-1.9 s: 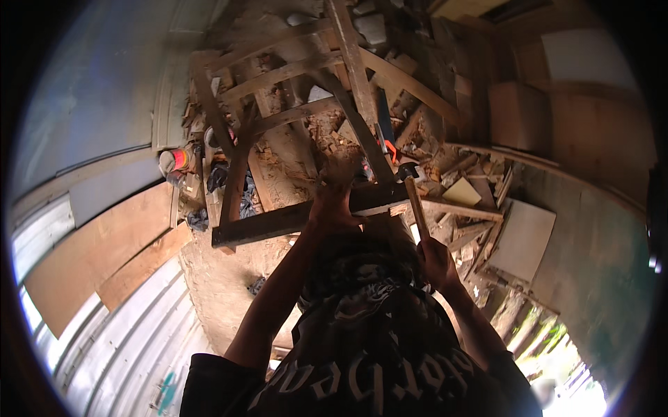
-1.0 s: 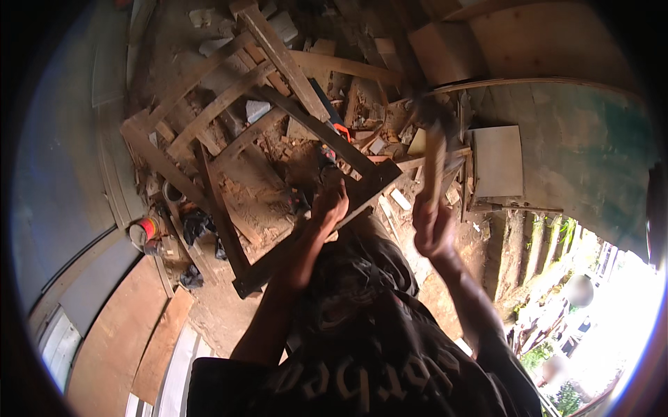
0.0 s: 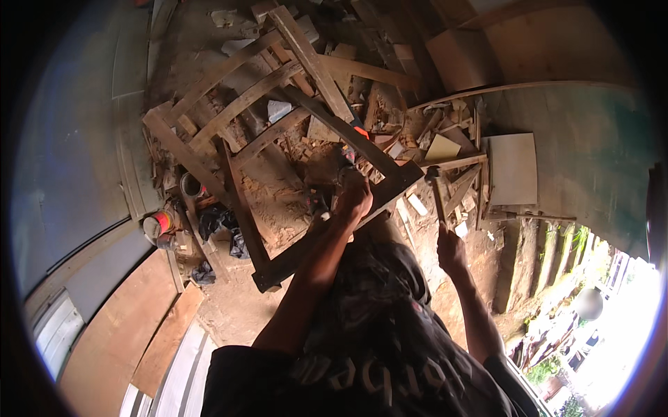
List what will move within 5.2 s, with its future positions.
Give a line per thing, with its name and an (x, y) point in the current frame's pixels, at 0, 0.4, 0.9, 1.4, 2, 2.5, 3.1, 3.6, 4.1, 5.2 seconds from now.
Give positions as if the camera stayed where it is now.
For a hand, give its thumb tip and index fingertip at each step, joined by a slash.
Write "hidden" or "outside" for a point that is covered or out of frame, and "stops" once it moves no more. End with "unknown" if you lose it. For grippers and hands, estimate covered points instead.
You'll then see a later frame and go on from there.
claw hammer with wooden handle: (437, 197) (412, 189) (437, 189) (513, 167) (424, 181) (430, 195) (426, 203) (422, 197) (441, 184) (412, 164)
left hand: (366, 184)/(355, 176) (368, 177)/(360, 181) (361, 186)/(355, 177) (359, 185)/(354, 184) (361, 189)/(352, 182) (359, 195)/(353, 182) (359, 193)/(352, 190) (355, 190)/(350, 181) stops
right hand: (438, 232)/(438, 229) (424, 220)/(424, 230) (440, 221)/(438, 235) (464, 216)/(447, 221) (433, 217)/(430, 219) (433, 227)/(432, 237) (435, 236)/(435, 231) (428, 226)/(429, 237) (442, 219)/(439, 237) (425, 204)/(424, 216)

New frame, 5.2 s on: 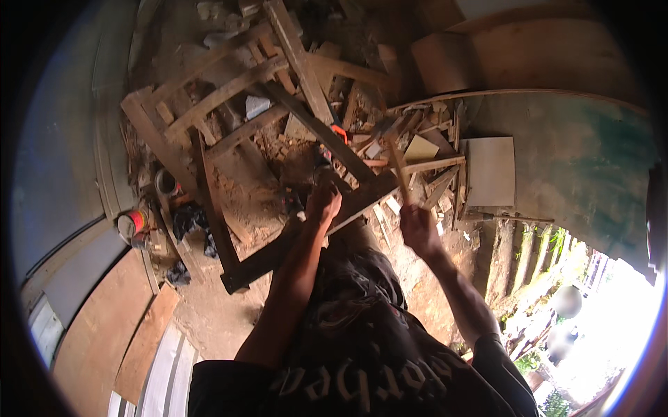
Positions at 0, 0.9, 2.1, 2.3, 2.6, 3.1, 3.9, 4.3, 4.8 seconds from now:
claw hammer with wooden handle: (397, 167) (403, 171) (322, 75) (294, 76) (221, 123) (143, 176) (124, 123) hidden (137, 112)
wooden frame with slats: (254, 146) (234, 142) (222, 96) (207, 98) (201, 98) (203, 100) (196, 97) (192, 106) (193, 98)
left hand: (334, 193)/(328, 186) (317, 142)/(307, 139) (207, 183)/(183, 184) (170, 197)/(147, 227) (159, 177)/(146, 199) (164, 225)/(163, 201) (171, 247)/(169, 210) stops
right hand: (409, 209)/(406, 220) (387, 206)/(393, 194) (349, 130)/(351, 132) (317, 123)/(333, 132) (257, 142)/(279, 165) (168, 164)/(193, 183) (149, 121)/(177, 135) unknown

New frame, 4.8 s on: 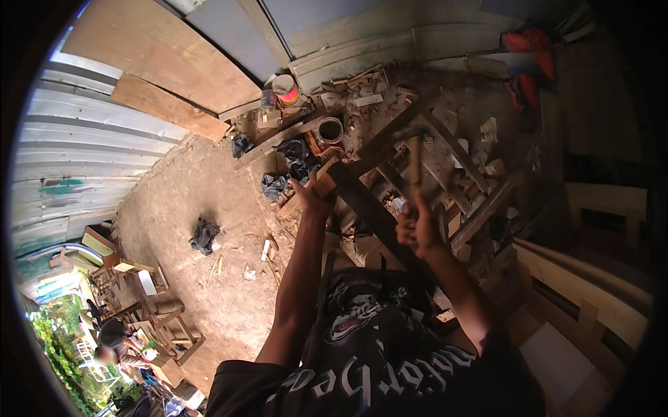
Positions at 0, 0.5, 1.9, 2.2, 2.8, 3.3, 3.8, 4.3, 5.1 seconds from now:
claw hammer with wooden handle: (414, 164) (402, 182) (365, 176) (479, 129) (456, 212) (414, 333) (411, 320) (407, 326) (376, 336)
wooden frame with slats: (420, 194) (415, 193) (411, 185) (411, 193) (415, 202) (428, 215) (427, 224) (423, 218) (435, 251)
left hand: (288, 180)/(316, 168) (289, 177)/(319, 165) (286, 185)/(317, 172) (286, 188)/(316, 176) (303, 144)/(315, 147) (370, 235)/(382, 215) (388, 255)/(409, 231) (399, 259)/(412, 239) (420, 289)/(441, 265)
right hand: (416, 192)/(405, 217) (427, 195)/(417, 213) (388, 191)/(387, 218) (447, 158)/(426, 174) (443, 227)/(428, 243) (387, 327)/(370, 330) (399, 317)/(389, 325) (405, 321)/(399, 331) (374, 329)/(370, 332)

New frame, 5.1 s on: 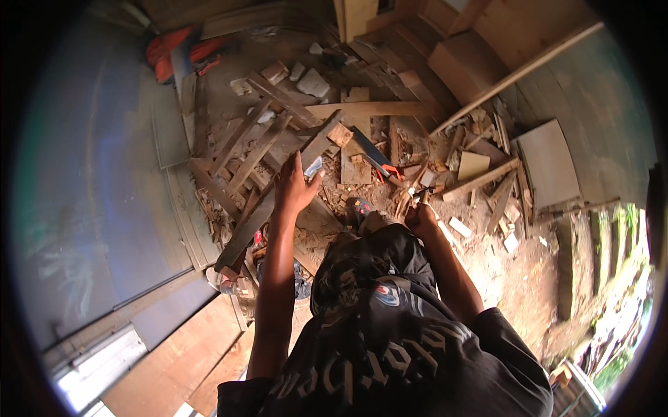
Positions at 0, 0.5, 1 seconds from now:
claw hammer with wooden handle: (424, 198) (417, 194) (405, 173)
wooden frame with slats: (269, 167) (281, 150) (340, 106)
left hand: (320, 171)/(294, 151) (335, 133)/(314, 130) (342, 145)/(322, 132)
right hand: (415, 201)/(417, 207) (417, 209)/(417, 215) (406, 183)/(408, 181)

